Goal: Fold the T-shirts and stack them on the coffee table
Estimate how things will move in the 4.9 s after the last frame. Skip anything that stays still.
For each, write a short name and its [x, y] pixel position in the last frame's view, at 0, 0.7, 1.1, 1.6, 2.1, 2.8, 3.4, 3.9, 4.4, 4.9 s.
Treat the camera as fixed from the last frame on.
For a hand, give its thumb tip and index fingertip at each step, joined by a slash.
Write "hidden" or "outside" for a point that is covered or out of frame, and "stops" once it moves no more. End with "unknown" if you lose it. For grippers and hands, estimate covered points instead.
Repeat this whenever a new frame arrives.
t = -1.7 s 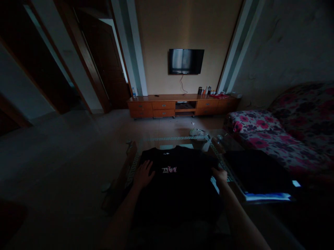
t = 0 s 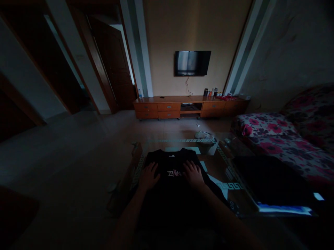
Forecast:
black T-shirt with chest logo: [176, 188] [176, 188] [175, 188] [175, 188] [175, 188] [175, 188] [176, 185] [178, 183] [177, 177] [178, 174]
left hand: [159, 174]/[158, 164] [159, 174]/[158, 164] [158, 174]/[157, 164] [158, 175]/[157, 164] [158, 175]/[157, 164] [156, 163]/[153, 156] [157, 158]/[157, 158] [155, 175]/[154, 165] [159, 156]/[158, 149] [158, 152]/[158, 151]
right hand: [184, 173]/[184, 167] [190, 166]/[192, 160] [189, 171]/[189, 163] [186, 172]/[185, 164] [190, 170]/[191, 161] [188, 161]/[192, 153] [193, 155]/[193, 155] [199, 173]/[199, 163] [195, 155]/[196, 148] [197, 152]/[196, 148]

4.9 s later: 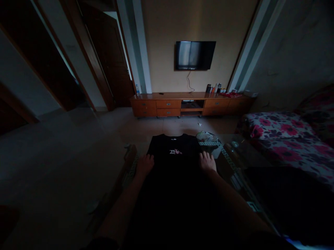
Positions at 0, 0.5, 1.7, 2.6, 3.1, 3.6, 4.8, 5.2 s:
black T-shirt with chest logo: [176, 189] [178, 198] [184, 231] outside outside [182, 224] [180, 208] [181, 203]
left hand: [153, 161]/[153, 158] [126, 214]/[128, 204] outside [88, 242]/[92, 229] outside/[101, 239] [124, 205]/[124, 204] [125, 191]/[124, 188] [152, 211]/[157, 196]
right hand: [200, 160]/[199, 154] [233, 211]/[227, 202] outside outside outside/[287, 248] [243, 205]/[241, 204] [234, 188]/[231, 183] [215, 205]/[213, 190]

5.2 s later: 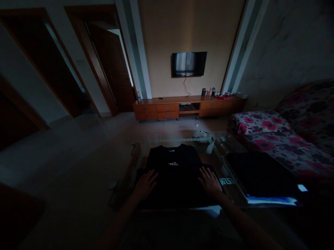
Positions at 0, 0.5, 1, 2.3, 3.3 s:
left hand: [156, 183]/[159, 174] [162, 184]/[164, 175] [167, 193]/[167, 178] [171, 183]/[171, 171] [145, 181]/[145, 171]
right hand: [200, 179]/[200, 170] [194, 180]/[195, 171] [179, 189]/[182, 176] [174, 183]/[176, 171] [204, 176]/[207, 167]

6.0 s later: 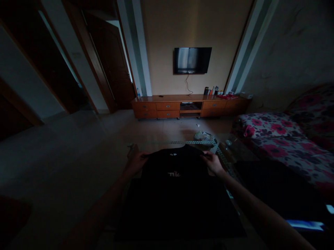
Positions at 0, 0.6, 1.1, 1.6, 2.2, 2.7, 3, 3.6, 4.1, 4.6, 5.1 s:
black T-shirt with chest logo: [176, 191] [178, 211] [178, 213] [179, 210] [179, 209] [179, 207] [179, 208] [181, 207] [182, 206] [183, 206] [181, 202]
left hand: [147, 158]/[149, 155] [128, 217]/[138, 209] [134, 222]/[145, 213] [160, 221]/[155, 190] [172, 198]/[169, 183] [170, 194]/[173, 181] [167, 193]/[167, 179] [157, 190]/[150, 176] [154, 187]/[145, 175] [147, 190]/[140, 178] [146, 187]/[141, 178]
right hand: [201, 155]/[201, 155] [227, 212]/[217, 202] [224, 212]/[216, 204] [196, 219]/[197, 191] [180, 197]/[183, 184] [172, 195]/[171, 180] [176, 194]/[179, 178] [202, 192]/[206, 177] [202, 191]/[208, 176] [208, 189]/[211, 176] [210, 184]/[215, 174]

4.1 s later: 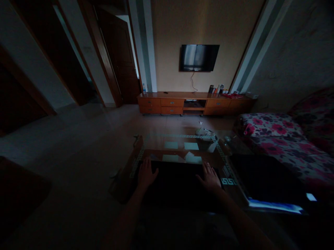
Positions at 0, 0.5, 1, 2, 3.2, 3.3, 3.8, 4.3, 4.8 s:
black T-shirt with chest logo: [180, 185] [180, 186] [179, 182] [178, 182] [180, 174] [179, 175] [177, 183] [176, 181] [175, 186]
left hand: [157, 169]/[150, 159] [150, 171]/[145, 162] [150, 168]/[145, 161] [153, 182]/[154, 168] [151, 176]/[148, 166] [151, 177]/[149, 166] [151, 171]/[150, 166] [153, 171]/[150, 161] [141, 176]/[133, 176]
right hand: [197, 176]/[204, 165] [203, 174]/[207, 165] [205, 170]/[211, 163] [200, 181]/[199, 171] [207, 179]/[210, 169] [207, 180]/[209, 170] [205, 176]/[210, 170] [203, 174]/[208, 166] [202, 176]/[210, 171]

